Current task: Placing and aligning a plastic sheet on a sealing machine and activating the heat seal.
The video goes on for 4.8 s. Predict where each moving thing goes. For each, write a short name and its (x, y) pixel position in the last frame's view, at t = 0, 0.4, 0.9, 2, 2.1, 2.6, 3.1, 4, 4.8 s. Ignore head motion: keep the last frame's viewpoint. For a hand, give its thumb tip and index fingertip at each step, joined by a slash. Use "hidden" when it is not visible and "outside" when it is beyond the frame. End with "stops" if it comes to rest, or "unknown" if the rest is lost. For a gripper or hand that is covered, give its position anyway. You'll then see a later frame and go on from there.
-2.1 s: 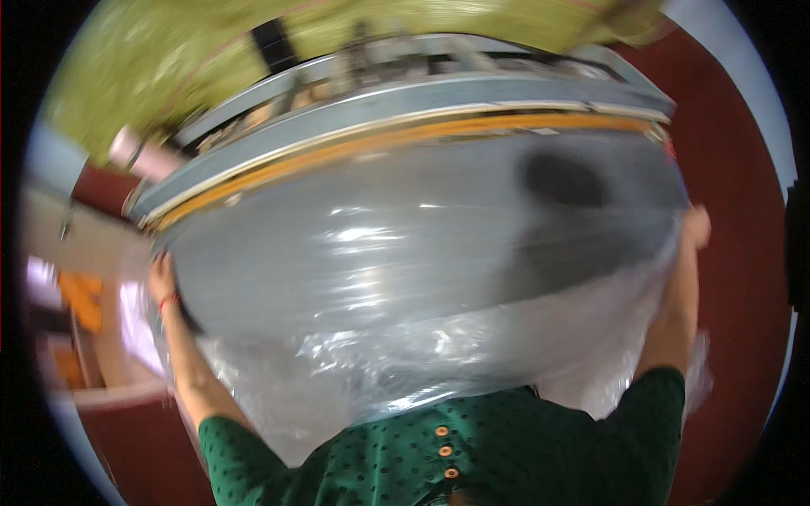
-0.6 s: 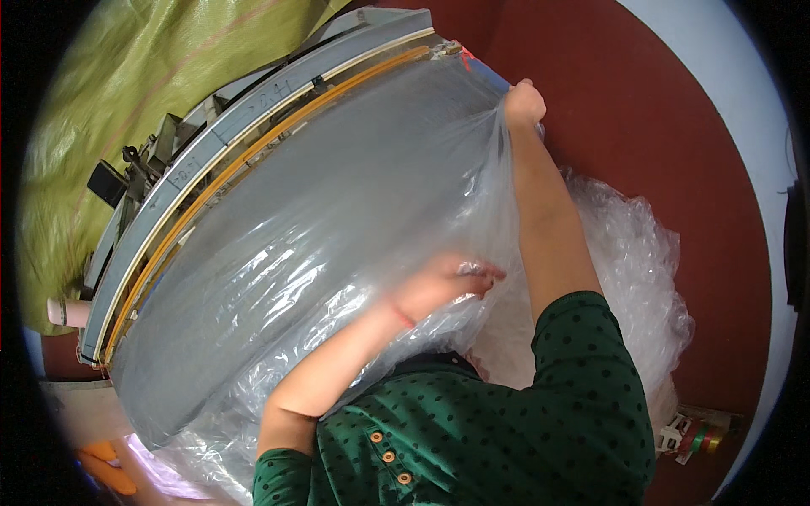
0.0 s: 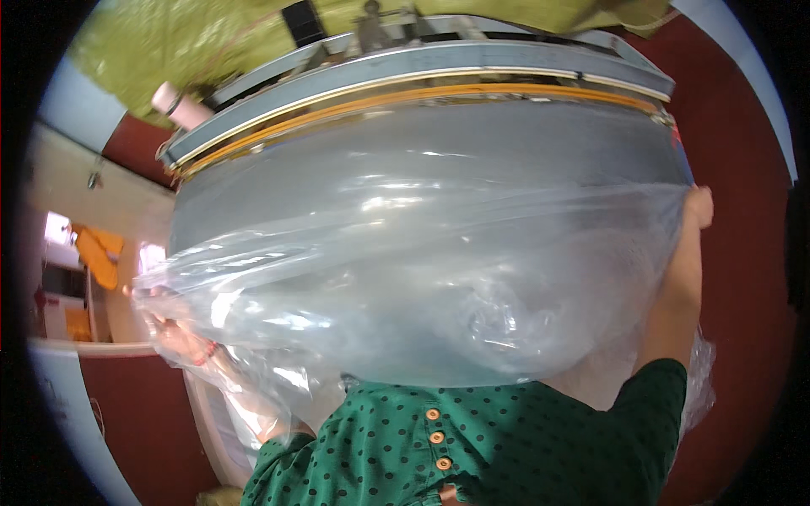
clear plastic sheet: (424, 285) (406, 293) (417, 253) (433, 249) (437, 251) (462, 222) (456, 204) (391, 254) (465, 295)
left hand: (133, 326)/(138, 281) (173, 309)/(179, 291) (281, 272)/(279, 228) (287, 163)/(281, 154) (285, 163)/(278, 158) (219, 163)/(225, 170) (211, 159)/(214, 166) (220, 221)/(223, 218) (341, 348)/(344, 335)
right hand: (696, 184)/(701, 191) (697, 185)/(702, 191) (697, 186)/(701, 191) (730, 210)/(725, 208) (735, 217)/(730, 215) (668, 124)/(669, 129) (657, 111)/(660, 116) (601, 63)/(607, 45) (710, 183)/(708, 183)

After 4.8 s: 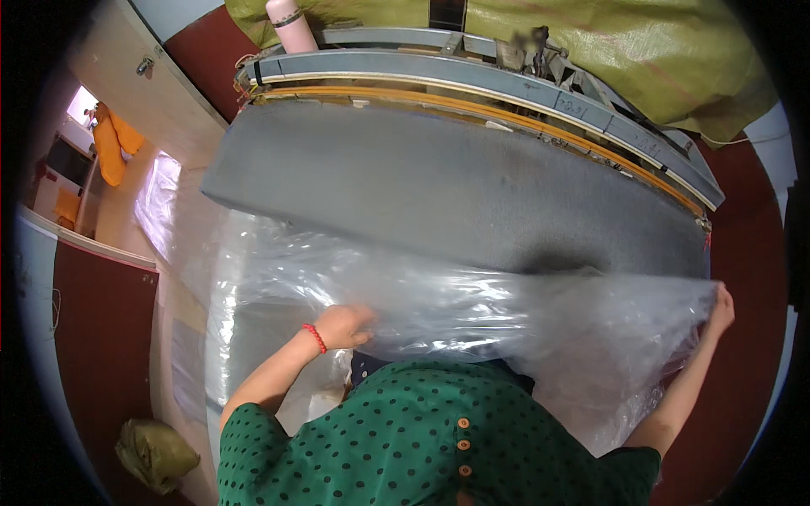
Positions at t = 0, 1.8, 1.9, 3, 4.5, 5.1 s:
clear plastic sheet: (506, 316) (532, 309) (533, 308) (588, 284) (581, 276) (544, 286)
left hand: (365, 331)/(372, 319) (576, 307)/(568, 310) (578, 304)/(570, 308) (499, 130)/(502, 139) (526, 156)/(520, 155) (491, 169)/(470, 170)
right hand: (722, 287)/(720, 286) (708, 288)/(708, 292) (708, 288)/(708, 292) (720, 257)/(718, 258) (688, 214)/(699, 205) (499, 177)/(493, 174)

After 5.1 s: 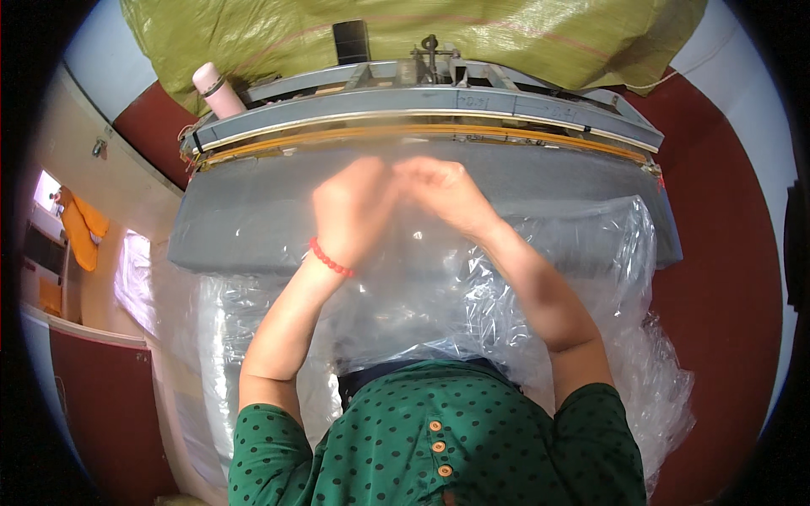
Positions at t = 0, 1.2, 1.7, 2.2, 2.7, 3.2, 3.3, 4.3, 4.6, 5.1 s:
clear plastic sheet: hidden (414, 273) (506, 287) (549, 304) (485, 314) (439, 285) (435, 281) (415, 271) (432, 273) (449, 249)
left hand: (395, 181)/(375, 187) (199, 211)/(188, 209) (579, 293)/(586, 280) (378, 410)/(497, 408) (354, 285)/(365, 263) (249, 302)/(255, 289) (183, 288)/(190, 277) (288, 213)/(284, 200) (287, 191)/(286, 184) (239, 157)/(245, 160)
right hand: (405, 186)/(400, 185) (672, 214)/(675, 214) (665, 209)/(667, 215) (666, 209)/(667, 214) (666, 209)/(669, 213) (667, 209)/(670, 215) (668, 208)/(670, 215) (672, 212)/(673, 220) (707, 225)/(703, 222) (698, 207)/(691, 203)

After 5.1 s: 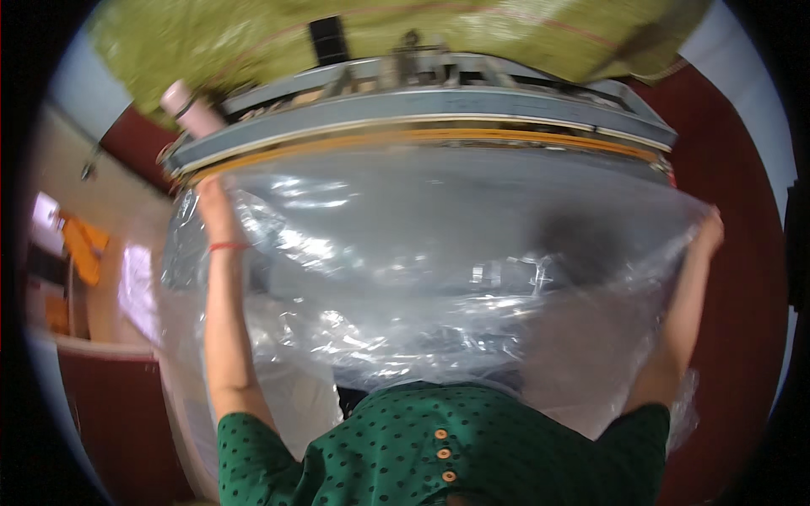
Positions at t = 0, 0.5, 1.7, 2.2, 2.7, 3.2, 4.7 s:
clear plastic sheet: (443, 272) (460, 242) (384, 277) (451, 276) (434, 281) (435, 271) (446, 250)
left hand: (216, 179)/(224, 181) (221, 165)/(221, 174) (202, 276)/(199, 262) (308, 372)/(281, 342) (230, 220)/(225, 221) (287, 229)/(287, 216) (242, 164)/(246, 168)
right hand: (711, 209)/(703, 204) (648, 151)/(650, 158) (564, 173)/(567, 177) (661, 220)/(664, 224) (660, 221)/(662, 225) (661, 222)/(663, 227) (624, 150)/(622, 153)

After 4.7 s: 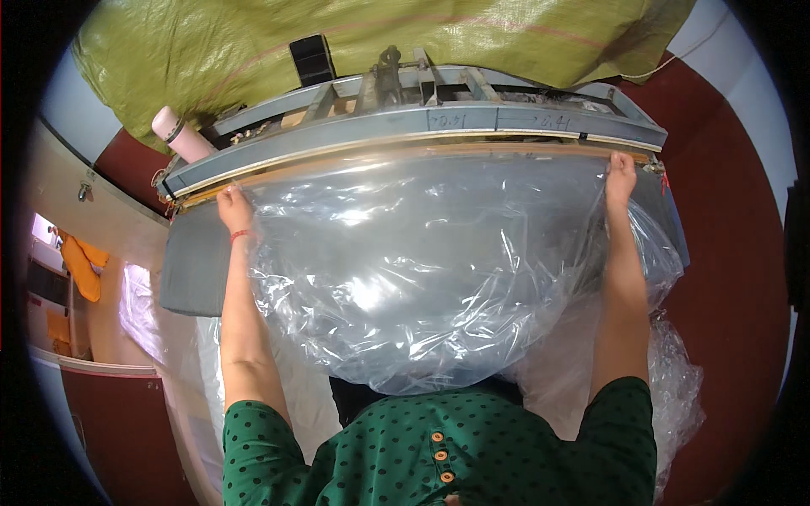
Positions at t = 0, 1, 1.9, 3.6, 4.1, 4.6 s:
clear plastic sheet: (437, 266) (433, 292) (415, 348) hidden hidden hidden
clear plastic sheet: hidden hidden hidden (483, 306) (513, 331) (491, 331)
left hand: (234, 187)/(238, 190) (254, 208)/(255, 213) (388, 349)/(376, 315) (389, 338)/(394, 332) (446, 385)/(447, 370) (472, 362)/(472, 351)
right hand: (614, 153)/(612, 156) (661, 248)/(658, 259) (420, 183)/(412, 196) (676, 219)/(676, 227) stops

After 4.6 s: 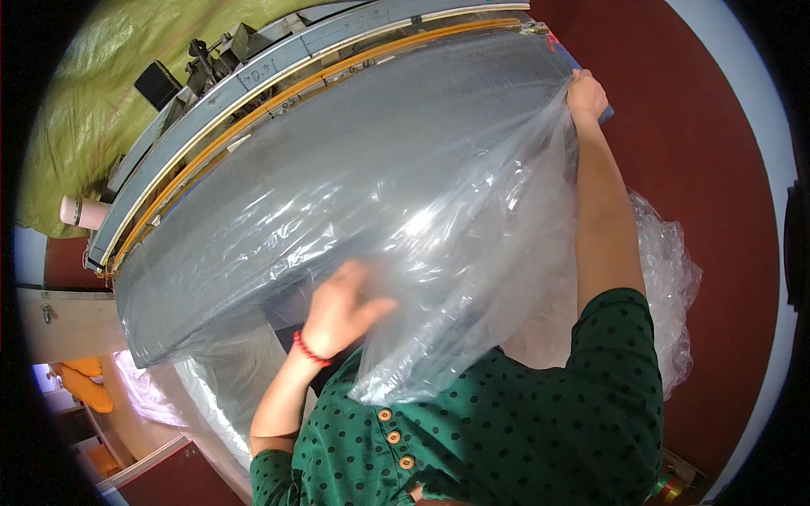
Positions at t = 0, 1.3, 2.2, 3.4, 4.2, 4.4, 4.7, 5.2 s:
clear plastic sheet: (424, 253) (314, 280) (345, 243) (353, 271) (326, 210) (325, 196) (324, 198) (301, 221)
left hand: (378, 292)/(375, 280) (168, 401)/(164, 391) (191, 317)/(174, 299) (207, 313)/(199, 314) (129, 245)/(135, 248) (135, 231)/(139, 237) (133, 239)/(136, 242) (130, 263)/(130, 261)
right hand: (577, 70)/(583, 79) (576, 70)/(583, 75) (579, 70)/(585, 75) (621, 72)/(617, 73) (520, 29)/(522, 31) (502, 23)/(504, 28) (517, 23)/(525, 27) (328, 39)/(333, 25)

